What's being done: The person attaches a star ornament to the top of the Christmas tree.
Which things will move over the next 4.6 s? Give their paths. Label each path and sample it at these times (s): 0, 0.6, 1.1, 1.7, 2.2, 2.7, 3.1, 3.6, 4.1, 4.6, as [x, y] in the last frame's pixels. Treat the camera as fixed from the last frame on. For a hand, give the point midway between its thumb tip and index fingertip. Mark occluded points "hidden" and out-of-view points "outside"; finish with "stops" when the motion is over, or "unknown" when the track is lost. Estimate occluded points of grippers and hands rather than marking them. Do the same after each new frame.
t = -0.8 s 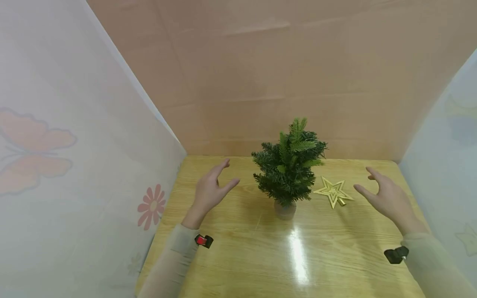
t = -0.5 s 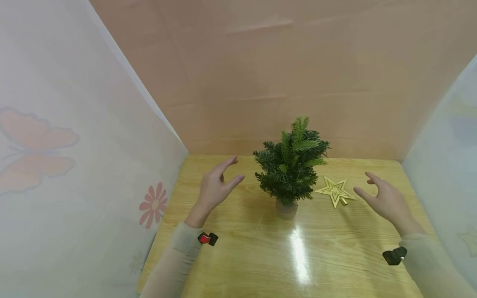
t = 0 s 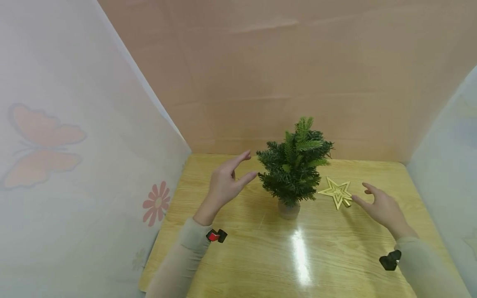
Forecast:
left hand: [257, 164] [269, 161] [274, 159] stops
right hand: [365, 191] [361, 193] [359, 194] [358, 196] [358, 198] [357, 198] [356, 200] [355, 203] [358, 207] [360, 205]

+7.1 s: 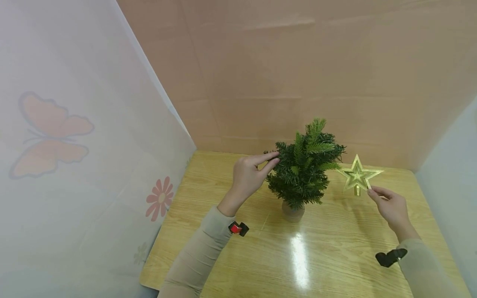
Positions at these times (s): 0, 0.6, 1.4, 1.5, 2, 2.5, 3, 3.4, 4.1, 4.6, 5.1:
gold star ornament: [358, 175] [359, 171] [361, 162] [361, 162] [363, 158] [365, 153] [366, 152] [367, 148] [368, 142] [368, 139] [368, 135]
right hand: [377, 193] [379, 187] [381, 180] [382, 180] [381, 175] [383, 172] [383, 171] [384, 167] [385, 162] [385, 158] [385, 156]

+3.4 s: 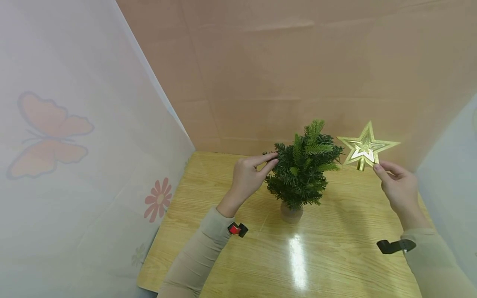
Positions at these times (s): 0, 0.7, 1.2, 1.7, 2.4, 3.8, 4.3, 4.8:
gold star ornament: [365, 148] [366, 143] [367, 139] [367, 136] [368, 129] [369, 115] [367, 109] [365, 103]
right hand: [382, 167] [383, 162] [383, 159] [384, 156] [384, 151] [387, 139] [385, 132] [382, 127]

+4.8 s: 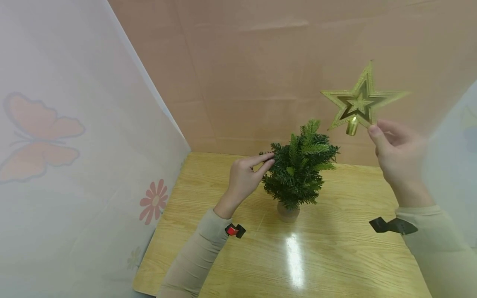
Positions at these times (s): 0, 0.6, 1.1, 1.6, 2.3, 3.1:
gold star ornament: [360, 103] [356, 95] [351, 89] [344, 85] [331, 81] [324, 83]
right hand: [377, 126] [373, 119] [370, 114] [362, 110] [349, 107] [343, 108]

